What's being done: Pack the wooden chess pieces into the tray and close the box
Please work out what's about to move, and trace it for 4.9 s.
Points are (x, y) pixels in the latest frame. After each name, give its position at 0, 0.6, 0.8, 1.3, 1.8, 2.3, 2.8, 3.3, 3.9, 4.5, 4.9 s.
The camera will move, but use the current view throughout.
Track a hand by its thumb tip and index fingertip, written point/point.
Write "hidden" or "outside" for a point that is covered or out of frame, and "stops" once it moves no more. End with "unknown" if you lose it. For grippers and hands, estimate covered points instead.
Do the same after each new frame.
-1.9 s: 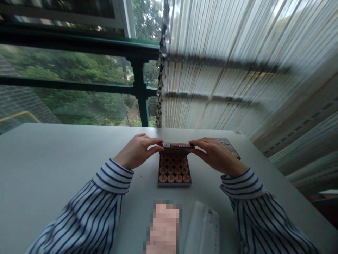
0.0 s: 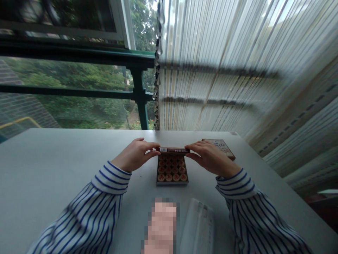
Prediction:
left hand: (159, 153)/(162, 148) (159, 157)/(160, 151) (159, 159)/(160, 152) (159, 163)/(160, 156) (158, 165)/(160, 158) (158, 168)/(160, 161) (158, 170)/(161, 162) (158, 173)/(161, 164) (157, 175)/(160, 166) (157, 177)/(160, 170) (157, 178)/(160, 171)
right hand: (188, 155)/(184, 150) (188, 158)/(184, 153) (188, 160)/(185, 154) (189, 164)/(185, 157) (189, 166)/(186, 160) (189, 170)/(185, 162) (189, 173)/(185, 164) (189, 174)/(185, 165) (189, 176)/(186, 167) (189, 179)/(185, 170) (189, 180)/(185, 173)

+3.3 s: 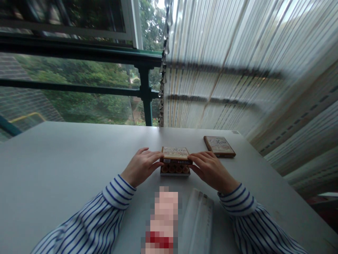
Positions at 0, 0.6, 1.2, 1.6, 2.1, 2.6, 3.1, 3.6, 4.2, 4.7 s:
left hand: (162, 164)/(165, 156) (162, 166)/(164, 158) (162, 168)/(164, 162) (161, 169)/(164, 163) (162, 171)/(164, 166) (162, 171)/(164, 166) (161, 172)/(163, 167) (161, 173)/(164, 168) (163, 174)/(166, 166) (163, 174)/(165, 169)
right hand: (191, 166)/(188, 159) (191, 168)/(188, 161) (190, 171)/(187, 163) (190, 172)/(187, 165) (190, 173)/(186, 167) (190, 174)/(186, 168) (189, 174)/(186, 169) (190, 175)/(186, 170) (189, 175)/(186, 172) (190, 175)/(186, 173)

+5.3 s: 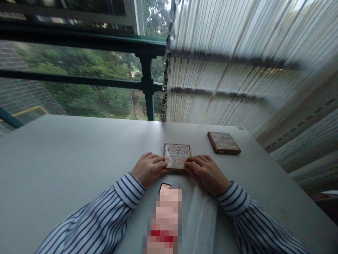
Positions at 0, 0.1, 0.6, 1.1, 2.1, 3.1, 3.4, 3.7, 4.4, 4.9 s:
left hand: (166, 170)/(167, 165) (166, 170)/(167, 165) (175, 162)/(173, 147) (175, 163)/(173, 148) (176, 158)/(176, 146) (170, 160)/(171, 147) (169, 160)/(171, 148) (169, 160)/(171, 148) (163, 150)/(167, 148) (162, 147)/(163, 147)
right hand: (189, 169)/(185, 165) (185, 168)/(181, 162) (185, 168)/(179, 163) (179, 158)/(177, 146) (185, 159)/(185, 146) (172, 161)/(170, 145) (179, 163)/(177, 147) (188, 160)/(185, 151) stops

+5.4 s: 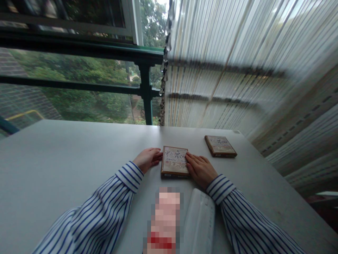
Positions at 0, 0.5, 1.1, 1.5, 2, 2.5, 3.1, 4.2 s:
cardboard chess box with printed lid: (175, 162) (176, 161) (176, 161) (175, 161) (177, 159) (179, 159) stops
left hand: (160, 151)/(161, 150) (166, 157)/(162, 151) (168, 157)/(165, 153) (169, 158)/(165, 153) (167, 156)/(166, 152) (169, 156)/(169, 153) (169, 157)/(169, 155) (170, 155)/(167, 150)

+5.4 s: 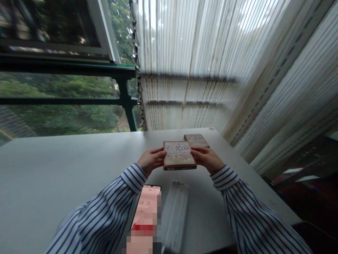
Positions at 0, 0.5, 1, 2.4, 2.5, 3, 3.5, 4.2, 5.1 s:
cardboard chess box with printed lid: (179, 155) (186, 157) (192, 159) (204, 163) (205, 163) stops
left hand: (168, 153)/(168, 149) (173, 153)/(175, 152) (180, 155)/(181, 154) (194, 161)/(192, 159) (194, 161)/(193, 159) (197, 161)/(197, 160) (197, 161)/(197, 161) (198, 161)/(194, 160) (196, 162)/(191, 158)
right hand: (190, 151)/(189, 149) (197, 153)/(196, 150) (202, 154)/(201, 152) (215, 160)/(212, 157) stops

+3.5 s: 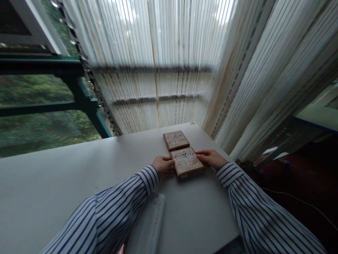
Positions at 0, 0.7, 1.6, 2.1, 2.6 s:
left hand: (176, 161)/(177, 161) (178, 161)/(175, 160) (176, 162)/(172, 158) (185, 178)/(179, 162) (184, 181)/(180, 163)
right hand: (195, 156)/(193, 154) (194, 157)/(193, 154) (197, 156)/(193, 154) (192, 166)/(188, 158) (196, 175)/(193, 161)

